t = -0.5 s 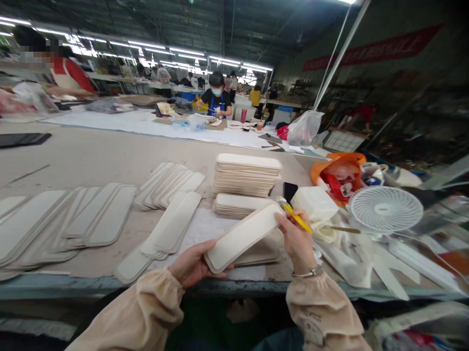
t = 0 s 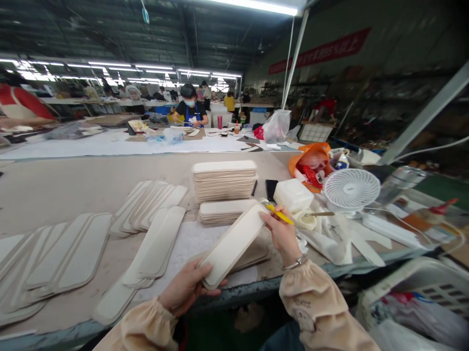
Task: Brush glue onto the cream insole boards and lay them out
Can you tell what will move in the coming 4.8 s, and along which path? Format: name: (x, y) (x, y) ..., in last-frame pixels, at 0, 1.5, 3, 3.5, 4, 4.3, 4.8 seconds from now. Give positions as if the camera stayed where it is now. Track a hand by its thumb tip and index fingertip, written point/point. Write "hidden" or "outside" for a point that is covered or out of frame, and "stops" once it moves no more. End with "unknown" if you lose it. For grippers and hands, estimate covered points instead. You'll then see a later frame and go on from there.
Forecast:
yellow-handled glue brush: (277, 213) hidden (327, 220) (292, 231) (245, 247) (215, 257) (253, 243)
layered cream insole board: (234, 244) (231, 207) stops
left hand: (215, 264)/(221, 258) (203, 207)/(200, 200) (194, 278)/(200, 248) (194, 286)/(199, 244) (195, 285)/(197, 239) stops

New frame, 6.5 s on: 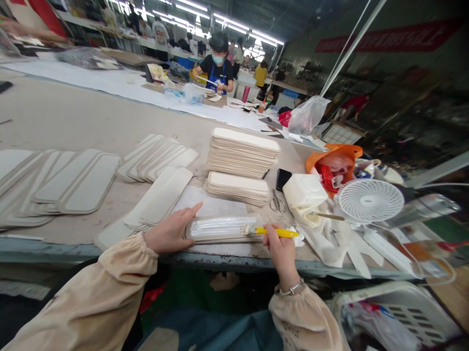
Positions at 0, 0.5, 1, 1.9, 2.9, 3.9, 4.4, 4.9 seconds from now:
yellow-handled glue brush: (271, 232) (290, 229) (277, 227) (279, 227) (295, 224) (272, 222) (268, 221) (266, 220)
thin cream insole sheet: (165, 195) (165, 195) (165, 195) (165, 195) (165, 185) (230, 226) (229, 226) (225, 228)
left hand: (192, 237)/(202, 204) (192, 237)/(202, 204) (191, 239)/(202, 205) (192, 242)/(199, 204) (148, 195)/(153, 194) (186, 205)/(185, 217) (188, 223)/(191, 218) (189, 227)/(192, 221)
right hand: (267, 224)/(263, 233) (287, 222)/(282, 226) (275, 220)/(272, 224) (275, 219)/(273, 223) (293, 219)/(289, 217) (258, 219)/(270, 219) (254, 220)/(266, 220) (253, 223)/(261, 217)

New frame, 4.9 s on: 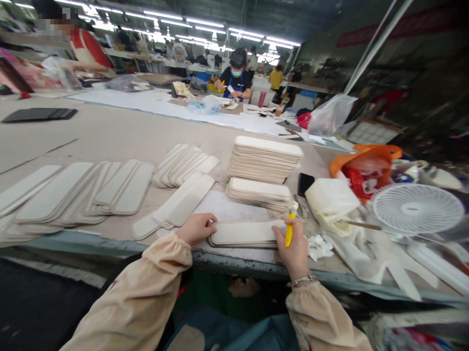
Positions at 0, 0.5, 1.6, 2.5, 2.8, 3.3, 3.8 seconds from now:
yellow-handled glue brush: (290, 226) (282, 229) (295, 230) (328, 224) (330, 221) (320, 220) (316, 220)
beige insole backing board: (248, 236) (248, 236) (249, 234) (270, 239) (282, 259) (286, 259) (282, 258)
thin cream insole sheet: (248, 232) (243, 232) (247, 232) (263, 238) (271, 259) stops
left hand: (215, 229)/(217, 224) (216, 227)/(216, 223) (216, 228)/(217, 224) (233, 241)/(246, 233) (257, 261)/(265, 264) (267, 274)/(270, 276) (267, 276)/(273, 275)
right hand: (277, 228)/(285, 223) (272, 234)/(274, 229) (281, 234)/(289, 227) (307, 223)/(327, 223) (309, 222)/(327, 220) (302, 222)/(316, 220) (299, 221)/(314, 219)

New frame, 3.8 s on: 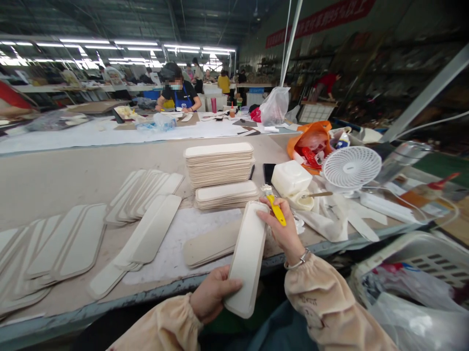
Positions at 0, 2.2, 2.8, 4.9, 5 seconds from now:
yellow-handled glue brush: (276, 207) hidden (268, 217) stops
beige insole backing board: (248, 258) (241, 270) (244, 271) outside outside
thin cream insole sheet: (247, 258) (243, 269) (244, 271) outside outside
left hand: (244, 280)/(253, 276) (235, 268)/(248, 267) (244, 277)/(251, 273) (87, 319)/(82, 290) (137, 293)/(131, 260)

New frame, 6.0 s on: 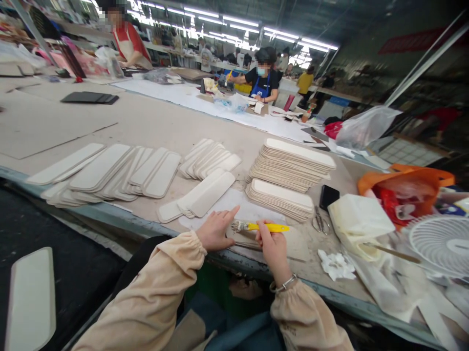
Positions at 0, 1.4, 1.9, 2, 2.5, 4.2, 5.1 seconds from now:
yellow-handled glue brush: (261, 227) (261, 234) (311, 243) (318, 246) (323, 249) (336, 248) (346, 249)
left hand: (233, 241)/(240, 206) (234, 241)/(245, 209) (236, 240)/(246, 210) (236, 240)/(246, 211) (236, 239)/(245, 211) (239, 237)/(239, 208) (208, 201)/(205, 195)
right hand: (261, 222)/(258, 233) (262, 228)/(259, 239) (309, 236)/(305, 252) (317, 238)/(310, 251) (316, 245)/(313, 240) (332, 238)/(325, 243) (347, 241)/(337, 241)

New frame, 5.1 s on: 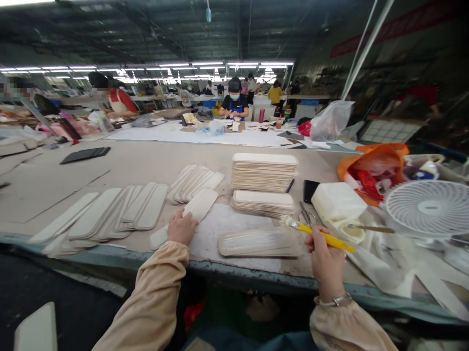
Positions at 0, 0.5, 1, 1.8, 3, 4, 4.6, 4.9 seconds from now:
yellow-handled glue brush: (319, 235) (315, 236) (313, 232) (303, 229) (299, 236) (276, 246) (301, 241) (309, 236)
thin cream insole sheet: (199, 206) (199, 206) (202, 204) (251, 237) (253, 239) (248, 241) (253, 239) (251, 235)
left hand: (196, 221)/(192, 217) (193, 219)/(194, 216) (194, 216)/(195, 212) (237, 236)/(241, 235) (224, 240)/(225, 235) (223, 238)/(224, 234) (228, 235)/(225, 237) (232, 230)/(226, 233)
right hand: (315, 227)/(312, 230) (310, 228)/(309, 230) (312, 227)/(307, 227) (291, 229)/(301, 229) (286, 233)/(298, 236) (270, 251)/(270, 247) (291, 241)/(295, 240) (294, 238)/(302, 237)

